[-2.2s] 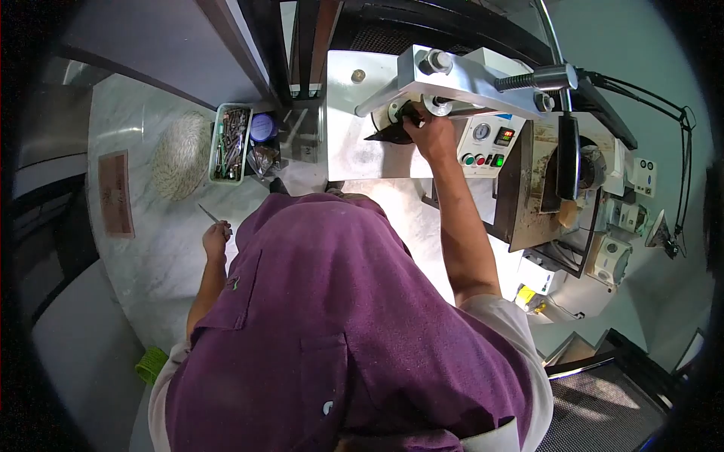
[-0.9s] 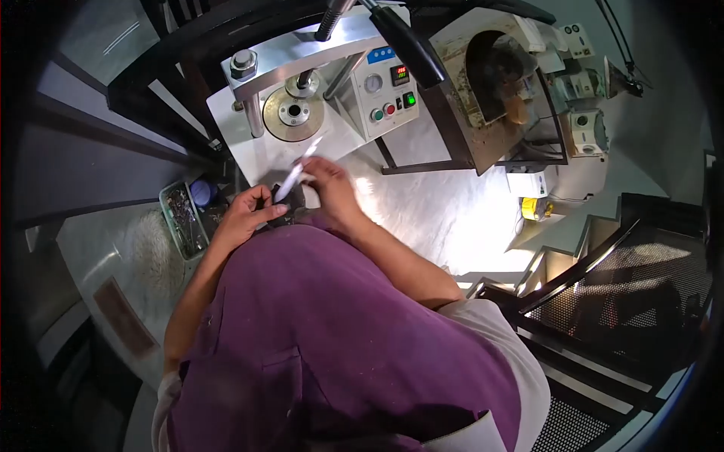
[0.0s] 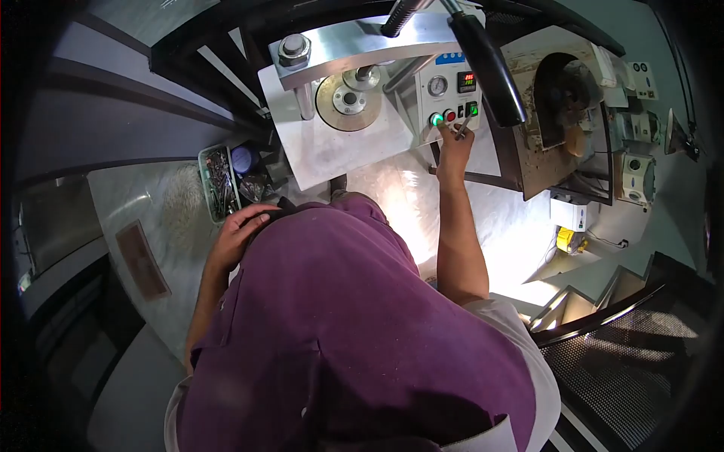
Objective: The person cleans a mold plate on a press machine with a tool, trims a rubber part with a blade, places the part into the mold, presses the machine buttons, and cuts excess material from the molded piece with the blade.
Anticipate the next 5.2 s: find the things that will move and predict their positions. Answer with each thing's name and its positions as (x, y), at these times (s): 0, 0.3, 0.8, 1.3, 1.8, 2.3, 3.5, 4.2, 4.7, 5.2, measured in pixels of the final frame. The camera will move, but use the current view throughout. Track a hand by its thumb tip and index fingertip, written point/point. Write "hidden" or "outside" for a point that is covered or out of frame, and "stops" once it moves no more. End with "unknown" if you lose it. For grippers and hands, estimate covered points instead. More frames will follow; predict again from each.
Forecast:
black cloth: (281, 208) (279, 200) (306, 174) (316, 142) (403, 140) (394, 101) (283, 214) (273, 210) (278, 197) (287, 143)
thin metal blade: (464, 125) (407, 130) (288, 178) (236, 168) (216, 198) (217, 203) (259, 185) (404, 132) (372, 109) (354, 132)
small round molded piece: hidden hidden hidden hidden hidden hidden hidden (350, 98) (348, 101) (306, 143)
left hand: (263, 217)/(278, 208) (272, 209)/(281, 191) (285, 167)/(297, 154) (237, 164)/(252, 146) (211, 188)/(224, 174) (209, 194)/(222, 181) (258, 184)/(280, 168) (268, 212)/(273, 199) (271, 202)/(275, 191) (294, 146)/(285, 128)
right hand: (438, 120)/(455, 122) (412, 141)/(404, 140) (306, 174)/(312, 145) (320, 153)/(320, 130) (407, 139)/(409, 138) (401, 102)/(402, 100) (269, 204)/(268, 201) (406, 151)/(401, 150) (382, 109)/(380, 102) (358, 146)/(363, 137)

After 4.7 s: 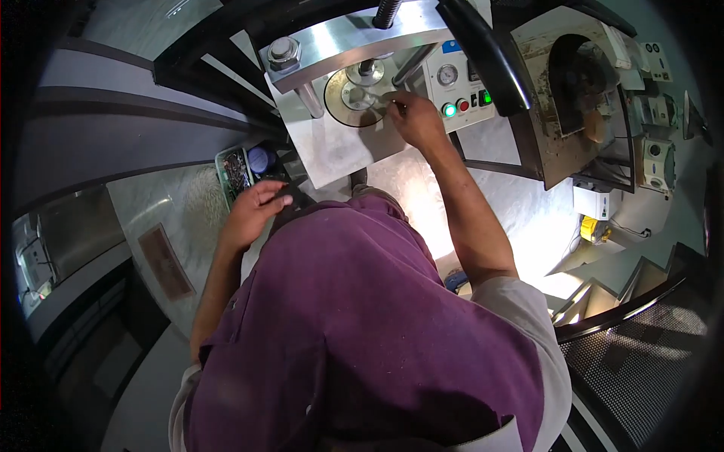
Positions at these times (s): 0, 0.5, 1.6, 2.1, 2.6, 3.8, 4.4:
black cloth: (292, 197) (297, 143) (314, 142) (306, 139) (313, 155) (317, 143) (315, 146)
thin metal blade: (381, 103) (364, 128) (328, 159) (338, 159) (336, 141) (332, 160) (330, 160)
small round molded piece: (356, 96) (317, 141) (322, 144) (318, 142) hidden (328, 145) (325, 144)
left hand: (284, 202)/(289, 190) (304, 146)/(294, 128) (317, 149)/(318, 131) (309, 148)/(283, 114) (308, 167)/(291, 131) (321, 150)/(321, 137) (323, 143)/(311, 142)
right hand: (391, 103)/(389, 95) (369, 141)/(374, 132) (330, 177)/(335, 163) (341, 175)/(347, 164) (336, 150)/(331, 158) (334, 175)/(339, 168) (330, 173)/(336, 166)

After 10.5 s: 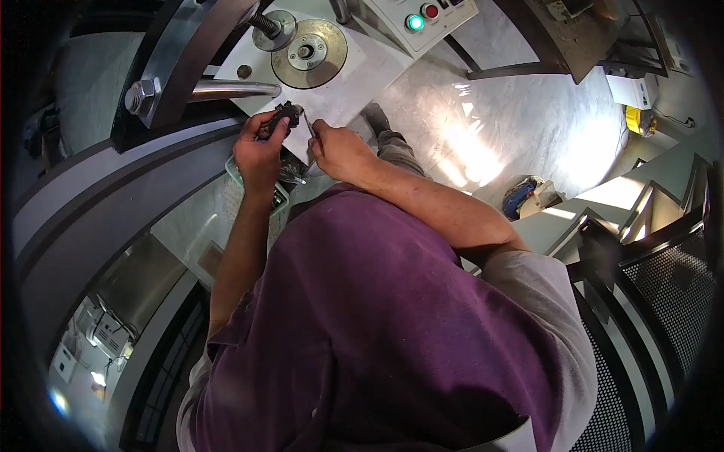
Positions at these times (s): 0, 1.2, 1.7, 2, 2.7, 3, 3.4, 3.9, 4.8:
black cloth: (282, 119) (279, 114) (281, 115) (283, 109) (283, 117) (273, 114) (241, 146) (250, 144) (286, 158)
thin metal blade: (310, 129) (316, 124) (309, 123) (314, 121) (313, 127) (309, 126) (438, 27) (379, 56) (260, 143)
left hand: (285, 119)/(278, 112) (275, 119)/(272, 105) (281, 117)/(275, 106) (278, 112)/(275, 100) (279, 123)/(274, 112) (270, 121)/(269, 107) (241, 145)/(233, 139) (240, 148)/(242, 137) (270, 172)/(270, 161)
right hand: (315, 139)/(321, 130) (324, 134)/(329, 128) (312, 133)/(319, 128) (320, 132)/(324, 125) (321, 138)/(326, 131) (322, 134)/(326, 127) (430, 9)/(451, 17) (398, 37)/(396, 40) (294, 166)/(291, 145)

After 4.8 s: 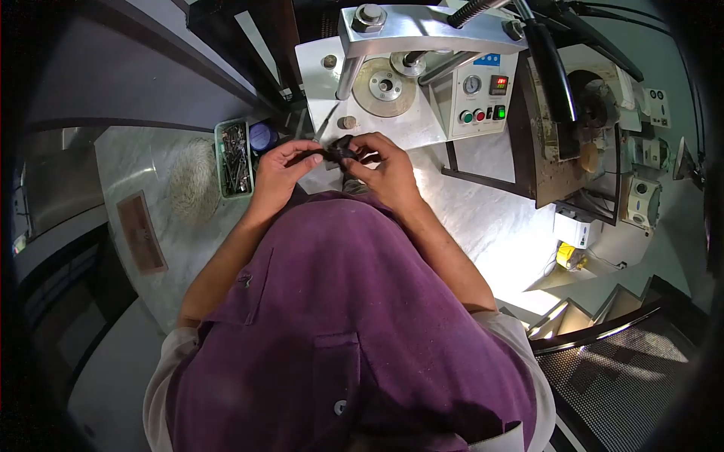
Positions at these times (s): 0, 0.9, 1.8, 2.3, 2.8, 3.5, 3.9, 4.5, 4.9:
black cloth: (339, 151) (369, 115) (353, 127) (353, 121) (364, 119) (391, 82) (410, 91) (305, 170) (298, 159)
thin metal blade: (324, 125) (250, 177) (225, 171) (223, 171) (224, 173) (224, 176) (224, 175) (335, 147) (319, 122)
left hand: (315, 154)/(319, 145) (235, 176)/(238, 169) (229, 180)/(228, 173) (228, 178)/(228, 171) unknown
right hand: (347, 162)/(353, 145) (362, 125)/(370, 109) (346, 128)/(353, 113) (351, 130)/(346, 106) (359, 130)/(363, 109) (384, 89)/(390, 70) (403, 92)/(411, 74) (423, 129)/(427, 118) (454, 131)/(467, 117)

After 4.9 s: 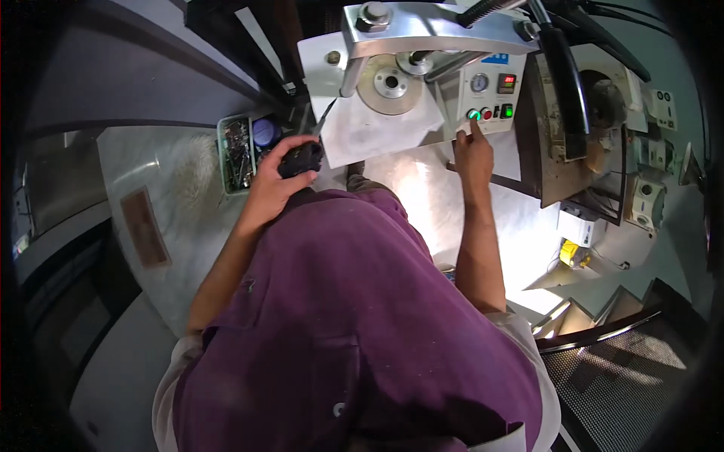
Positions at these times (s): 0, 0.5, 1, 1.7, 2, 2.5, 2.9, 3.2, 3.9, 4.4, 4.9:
black cloth: (301, 159) (307, 173) (287, 188) (314, 197) (324, 194) (339, 169) (351, 148) (344, 148) (316, 152) (329, 187) (329, 185)
thin metal blade: (322, 121) (347, 131) (334, 128) (415, 147) (448, 143) (440, 138) (407, 142) (388, 150) (357, 159) (418, 126) (421, 113)
left hand: (315, 173)/(313, 138) (307, 187)/(305, 133) (277, 191)/(284, 174) (313, 189)/(304, 186) (329, 184)/(315, 193) (333, 167)/(333, 159) (327, 142)/(345, 134) (321, 137)/(339, 133) (292, 131)/(300, 118) (317, 164)/(315, 169) (322, 175)/(336, 177)
right hand: (461, 130)/(473, 115) (324, 138)/(316, 143) (327, 130)/(323, 147) (407, 158)/(399, 165) (439, 153)/(430, 160) (433, 151)/(424, 154) (390, 148)/(390, 145) (368, 158)/(372, 144) (357, 170)/(361, 165) (420, 138)/(411, 136) (425, 127)/(421, 120)

